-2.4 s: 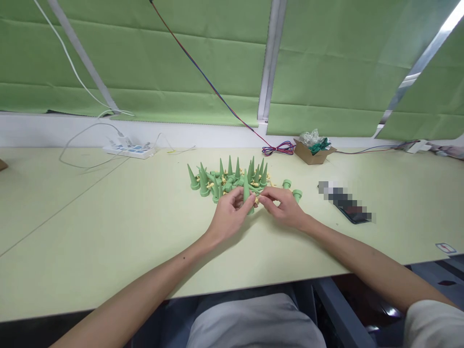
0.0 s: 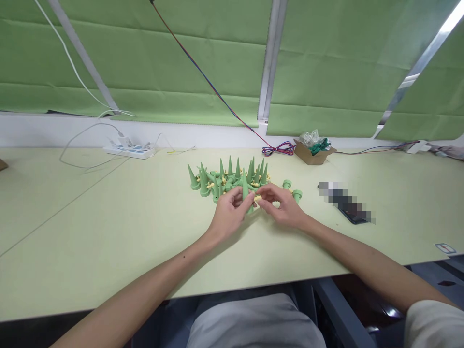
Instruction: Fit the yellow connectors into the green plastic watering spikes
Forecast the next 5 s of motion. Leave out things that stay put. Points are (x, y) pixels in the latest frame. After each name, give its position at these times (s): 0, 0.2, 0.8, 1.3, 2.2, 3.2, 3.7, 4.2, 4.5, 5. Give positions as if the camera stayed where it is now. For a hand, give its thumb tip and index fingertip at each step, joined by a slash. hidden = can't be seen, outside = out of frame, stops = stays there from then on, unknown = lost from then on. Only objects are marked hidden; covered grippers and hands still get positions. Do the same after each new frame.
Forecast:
green plastic watering spike: (246, 192) (247, 193) (246, 192) (249, 194) (247, 193) (248, 197) (250, 202) (251, 206) stops
left hand: (257, 193)/(247, 205) (257, 195)/(243, 208) (256, 194)/(242, 207) (257, 198)/(251, 206) (256, 195)/(242, 208) (260, 202)/(257, 202) (259, 204)/(260, 197) (253, 206)/(262, 205) stops
right hand: (259, 201)/(257, 198) (259, 200)/(258, 205) (258, 201)/(257, 199) (261, 198)/(267, 211) (259, 201)/(257, 205) (262, 200)/(264, 209) (263, 196)/(262, 203) (262, 200)/(258, 204) stops

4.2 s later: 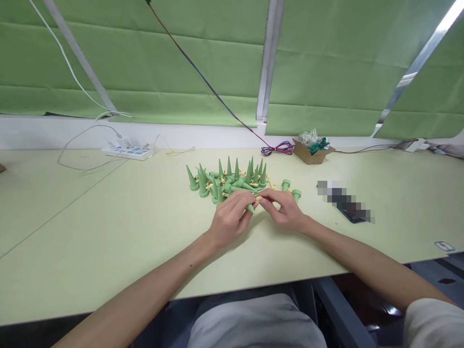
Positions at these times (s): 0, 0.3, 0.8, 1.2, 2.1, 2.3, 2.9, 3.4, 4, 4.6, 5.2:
left hand: (252, 207)/(260, 205) (250, 208)/(260, 207) (250, 208)/(260, 208) (249, 208)/(259, 208) (251, 207)/(259, 207) (251, 207)/(259, 206) (250, 207)/(260, 206) (250, 207)/(259, 206) (252, 207)/(261, 204) (255, 206)/(256, 204) (259, 214)/(259, 214)
right hand: (261, 200)/(256, 204) (261, 201)/(256, 206) (260, 202)/(256, 207) (260, 202)/(256, 208) (260, 201)/(255, 208) (260, 201)/(258, 208) (258, 198)/(260, 209) (258, 198)/(263, 209) (257, 198)/(267, 210) (258, 188)/(270, 203) (255, 200)/(258, 204)

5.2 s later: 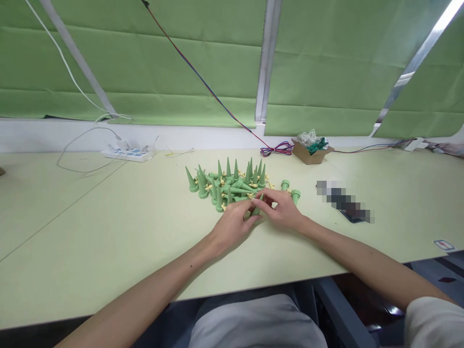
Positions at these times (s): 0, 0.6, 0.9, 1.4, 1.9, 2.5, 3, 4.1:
green plastic watering spike: (256, 208) (255, 198) stops
green plastic watering spike: (285, 186) (285, 186) (285, 186) (285, 186) (285, 186) (282, 192) (279, 189) (256, 210)
left hand: (258, 214)/(258, 215) (263, 228)/(263, 236) (264, 231)/(257, 241) (264, 230)/(255, 242) (265, 226)/(249, 239) (264, 226)/(250, 241) (266, 226)/(251, 241) (260, 212)/(255, 220)
right hand: (254, 201)/(257, 205) (255, 187)/(261, 195) (253, 190)/(262, 198) (262, 181)/(259, 183) (283, 172)/(286, 177) (282, 181)/(284, 182) (284, 178)/(285, 181) (258, 191)/(265, 199)

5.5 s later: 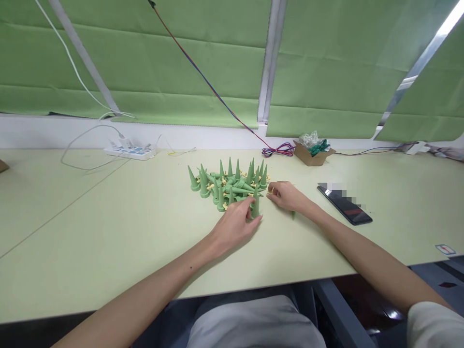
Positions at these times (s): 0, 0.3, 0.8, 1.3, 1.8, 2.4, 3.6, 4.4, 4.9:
green plastic watering spike: (256, 205) (256, 204) (257, 208) (258, 207) (254, 201) (244, 188) (254, 199) (256, 199) (261, 206)
small yellow connector: hidden hidden hidden (268, 188) (267, 180) (257, 190) (258, 195) (259, 193) (264, 196)
left hand: (260, 217)/(257, 211) (257, 214)/(251, 221) (256, 212)/(250, 220) (258, 215)/(252, 221) (254, 204)/(249, 212) (247, 194)/(248, 197) (254, 204)/(259, 202) (253, 204)/(260, 196) (255, 195)/(253, 217)
right hand: (268, 195)/(269, 195) (270, 193)/(270, 196) (270, 194)/(270, 196) (270, 192)/(267, 193) (269, 181)/(267, 182) (264, 192)/(258, 197) (258, 194)/(259, 203) (261, 190)/(265, 203) (266, 192)/(271, 205)

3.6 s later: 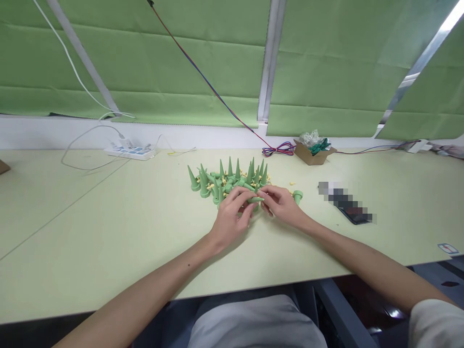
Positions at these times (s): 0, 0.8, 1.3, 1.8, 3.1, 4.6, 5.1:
green plastic watering spike: (254, 199) (256, 198) (261, 206) (260, 205) (256, 196) (260, 202) (262, 206)
small yellow connector: (258, 194) (259, 193) (264, 195) (266, 200) (264, 199) hidden hidden
left hand: (254, 203)/(259, 201) (253, 204)/(260, 196) (255, 195)/(253, 217) (263, 207)/(248, 217) (261, 204)/(253, 215) (264, 212)/(255, 212) (250, 207)/(265, 197)
right hand: (258, 193)/(259, 202) (261, 189)/(266, 202) (267, 191)/(271, 205) (266, 192)/(274, 208) (266, 195)/(270, 208) (268, 192)/(274, 207) (265, 193)/(273, 208)

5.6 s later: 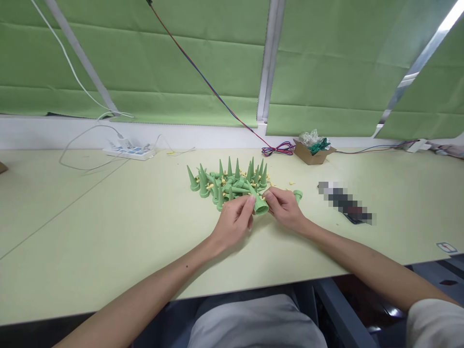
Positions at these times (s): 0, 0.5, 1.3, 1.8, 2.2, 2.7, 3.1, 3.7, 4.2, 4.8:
green plastic watering spike: (258, 201) (257, 198) (269, 202) (265, 211) (265, 207) (260, 199) (258, 204) stops
left hand: (255, 198)/(248, 221) (263, 205)/(258, 212) (256, 204)/(251, 215) (264, 207)/(252, 215) (255, 210)/(264, 204) (255, 198)/(251, 202) (261, 199)/(257, 214) (261, 214)/(259, 219) (264, 210)/(259, 219) (266, 207)/(262, 216)

